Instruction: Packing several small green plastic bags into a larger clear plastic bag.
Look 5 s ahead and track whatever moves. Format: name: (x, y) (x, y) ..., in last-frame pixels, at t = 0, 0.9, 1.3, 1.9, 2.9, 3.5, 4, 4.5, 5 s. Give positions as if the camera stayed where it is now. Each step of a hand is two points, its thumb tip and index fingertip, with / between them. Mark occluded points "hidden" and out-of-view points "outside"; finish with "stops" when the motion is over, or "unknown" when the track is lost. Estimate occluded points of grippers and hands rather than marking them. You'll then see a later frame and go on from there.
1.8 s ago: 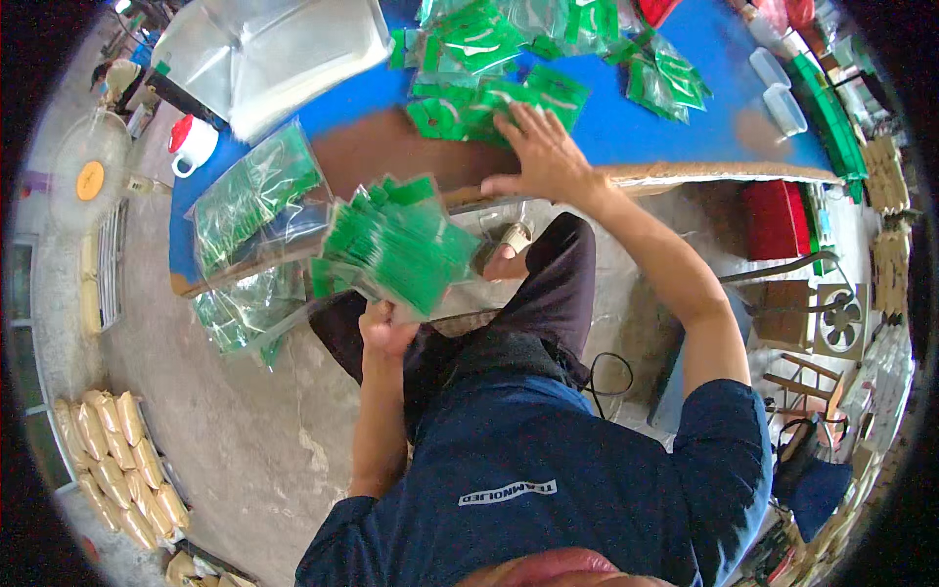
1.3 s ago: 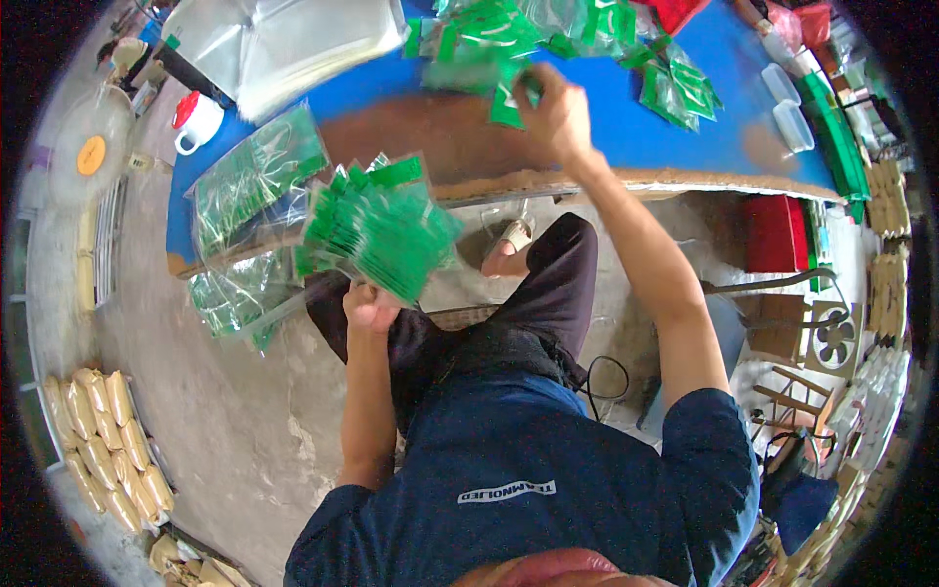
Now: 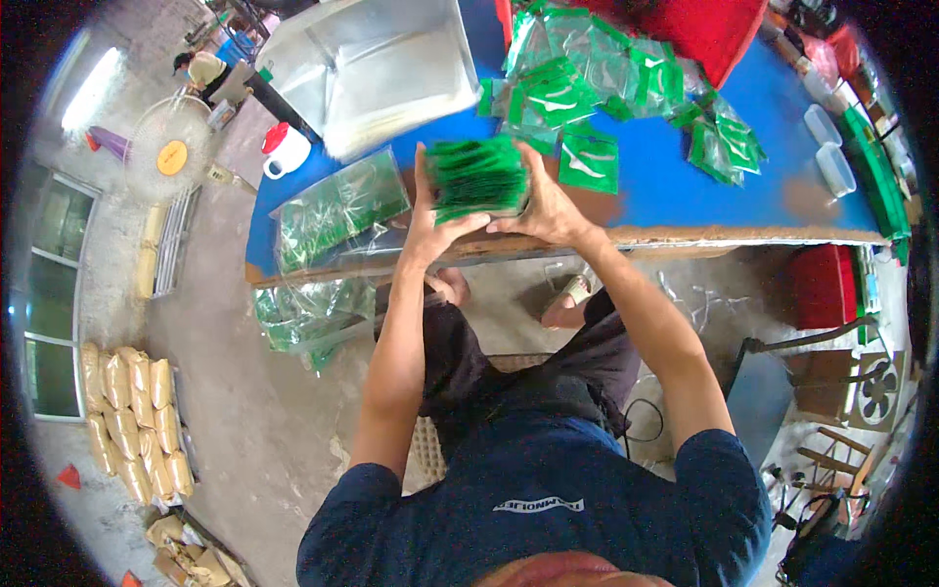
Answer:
stack of small green bags: (477, 179) (473, 174) (471, 173) (499, 233) (505, 305) (483, 180) (500, 170) (554, 159) (526, 171)
large clear plastic bag: (345, 220) (345, 220) (345, 220) (345, 220) (345, 220) (345, 220) (345, 236) (387, 210) (385, 216)
left hand: (482, 212)/(430, 148) (495, 220)/(454, 154) (489, 212)/(444, 149) (496, 273)/(487, 213) (452, 293)/(462, 251) (365, 316)/(356, 283) (345, 301)/(340, 291) (445, 229)/(441, 221) (452, 232)/(443, 221)
right hand: (493, 226)/(515, 144) (488, 227)/(503, 154) (488, 223)/(505, 152) (558, 188)/(517, 231) (517, 317)/(530, 245) (490, 205)/(524, 145) (506, 197)/(547, 139) (590, 167)/(566, 158) (566, 171)/(536, 166)

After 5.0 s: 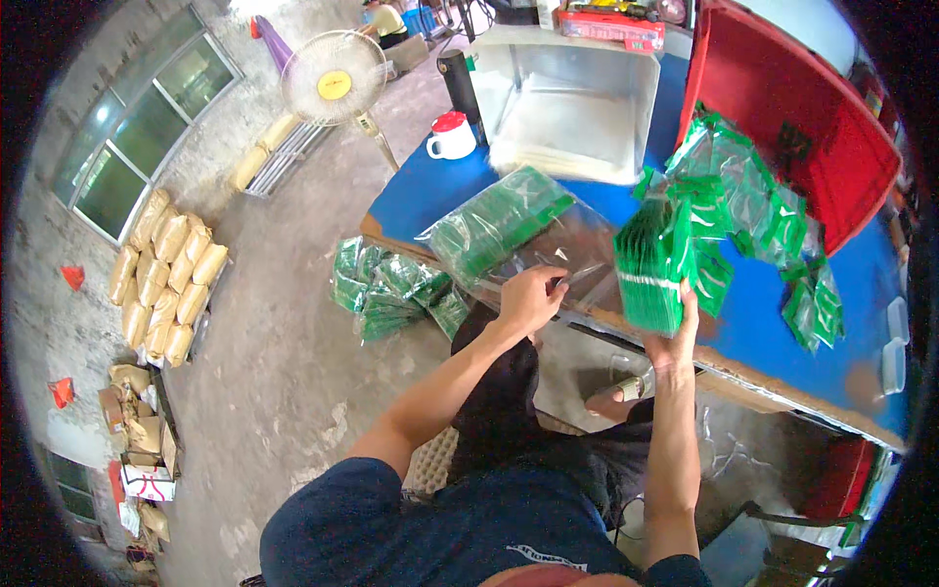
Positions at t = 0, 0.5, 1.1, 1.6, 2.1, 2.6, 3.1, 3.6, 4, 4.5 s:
stack of small green bags: (654, 264) (605, 296) (606, 272) (635, 291) (622, 298) (616, 299) (617, 307) (602, 272) (610, 266) (588, 271)
left hand: (566, 286)/(563, 273) (553, 258)/(550, 245) (565, 240)/(560, 229) (560, 245)/(556, 239) (562, 251)/(558, 243) (563, 248)/(559, 240) (561, 245)/(556, 239) (560, 248)/(556, 242) (558, 243)/(555, 238) (566, 251)/(563, 244)
right hand: (687, 280)/(663, 264) (625, 294)/(627, 275) (617, 264)/(621, 261) (656, 288)/(647, 282) (633, 282)/(631, 278) (626, 284)/(624, 282) (631, 286)/(626, 293) (610, 264)/(613, 259) (618, 265)/(642, 255) (586, 268)/(602, 263)

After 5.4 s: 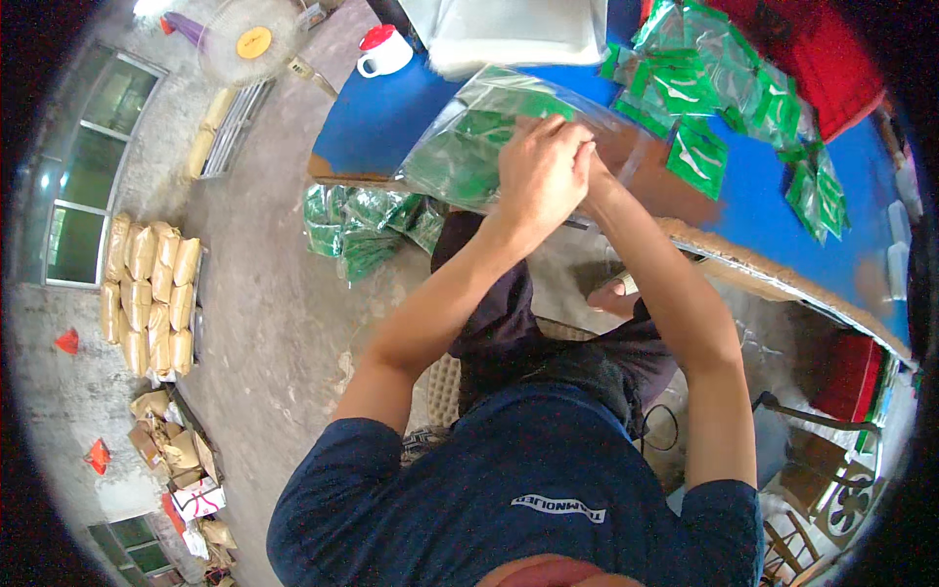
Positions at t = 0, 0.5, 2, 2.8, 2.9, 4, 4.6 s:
large clear plastic bag: (506, 144) (526, 148) (543, 159) (431, 139) stops
small green bag: (697, 157) (697, 157) (693, 148) (712, 191) (712, 191) hidden hidden
left hand: (587, 146)/(584, 136) (425, 108)/(429, 106) (554, 174)/(565, 115) (461, 161)/(476, 134) (483, 167)/(487, 139) (574, 255)/(555, 207) (570, 254)/(571, 234)
right hand: (537, 134)/(533, 119) (510, 112)/(523, 115) (689, 145)/(699, 132) (641, 121)/(649, 98) (642, 118)/(650, 96) (650, 162)/(664, 126) (642, 150)/(645, 129)

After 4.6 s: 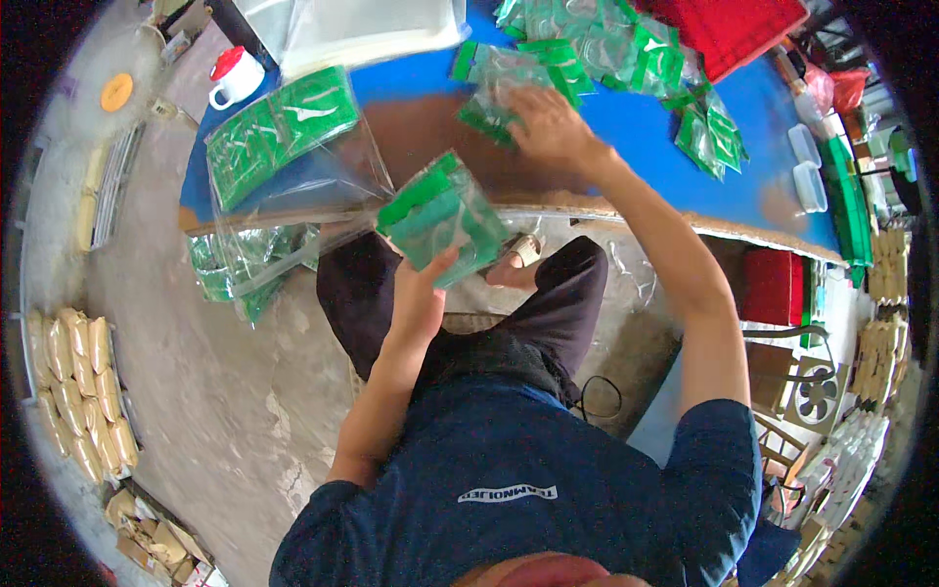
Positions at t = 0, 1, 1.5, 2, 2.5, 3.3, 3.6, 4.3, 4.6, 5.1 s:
stack of small green bags: (443, 220) (428, 209) (414, 227) (426, 221) (421, 215) (431, 150) (423, 154) (398, 163) (439, 205) (428, 196)
pile of loose small green bags: (602, 37) (602, 37) (602, 37) (602, 37) (602, 37) (601, 28) (584, 39) (568, 76) (550, 71) (566, 82)
left hand: (453, 249)/(449, 226) (428, 240)/(427, 219) (421, 262)/(429, 227) (434, 247)/(429, 224) (423, 238)/(426, 216) (443, 193)/(418, 159) (441, 198)/(418, 173) (410, 195)/(393, 169) (432, 235)/(445, 221) (428, 224)/(451, 192)
right hand: (510, 123)/(512, 101) (521, 132)/(540, 97) (528, 189)/(539, 177) (465, 152)/(465, 158) (514, 101)/(539, 66) (553, 36)/(586, 7) (546, 19)/outside (547, 50)/(584, 31) (571, 69)/(604, 68) (531, 142)/(523, 141)

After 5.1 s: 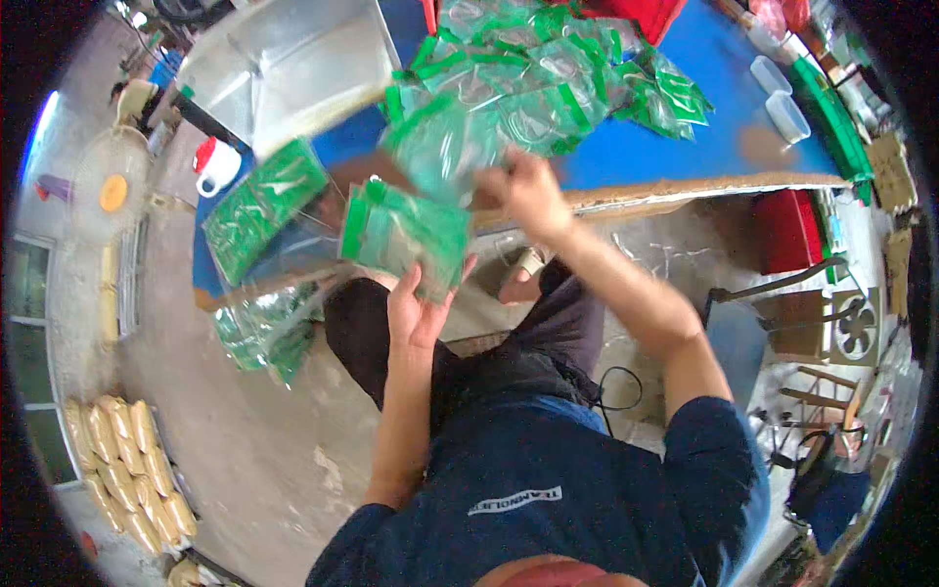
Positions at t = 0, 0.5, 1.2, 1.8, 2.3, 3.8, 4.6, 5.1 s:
stack of small green bags: (405, 238) (412, 257) (410, 270) (406, 249) (411, 254) (399, 258) (393, 276) (409, 273)
left hand: (408, 263)/(426, 229) (421, 286)/(414, 257) (414, 304)/(417, 275) (432, 262)/(423, 247) (413, 283)/(409, 258) (400, 289)/(410, 265) (394, 316)/(396, 282) (406, 307)/(412, 273)
right hand: (481, 165)/(478, 165) (477, 247)/(463, 213) (516, 220)/(504, 170) (413, 230)/(423, 217) (451, 196)/(451, 177) (449, 199)/(442, 185) (456, 235)/(445, 200) (473, 285)/(438, 285)

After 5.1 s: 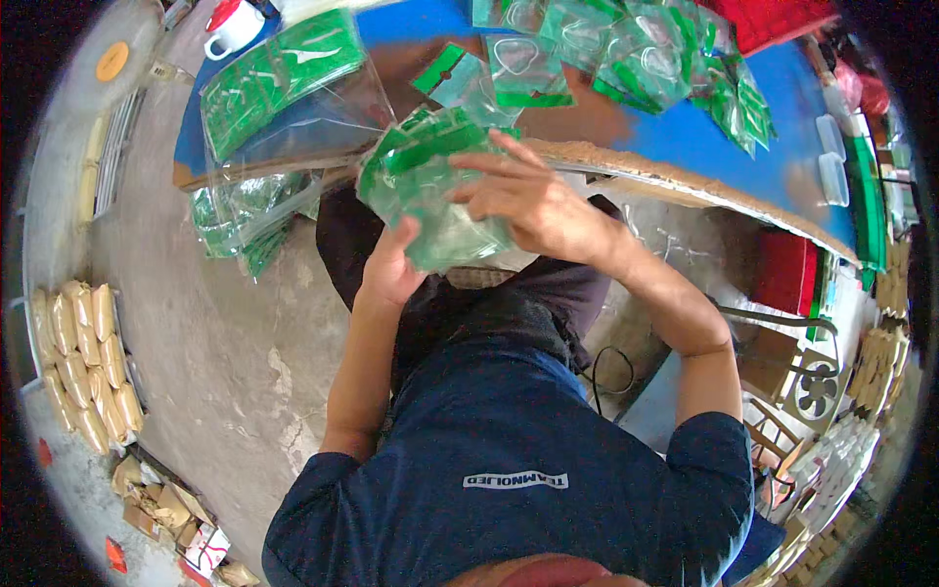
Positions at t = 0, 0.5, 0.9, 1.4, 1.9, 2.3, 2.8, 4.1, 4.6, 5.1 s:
stack of small green bags: (433, 183) (401, 170) (398, 183) (418, 145) (467, 61) (459, 58) (469, 61) (486, 88) (441, 112) (424, 130)
left hand: (418, 221)/(431, 183) (401, 203)/(407, 166) (382, 221)/(393, 188) (436, 196)/(419, 147) (472, 111)/(424, 14) (480, 109)/(439, 29) (467, 15)/outside (490, 142)/(491, 86) (415, 150)/(439, 123) (405, 167)/(417, 130)
right hand: (506, 216)/(469, 206) (487, 138)/(473, 110) (549, 119)/(547, 94) (485, 154)/(495, 76) (475, 111)/(510, 41) (467, 110)/(503, 43) (475, 106)/(510, 55) (476, 143)/outside (551, 490)/(522, 495) (615, 261)/(693, 139)

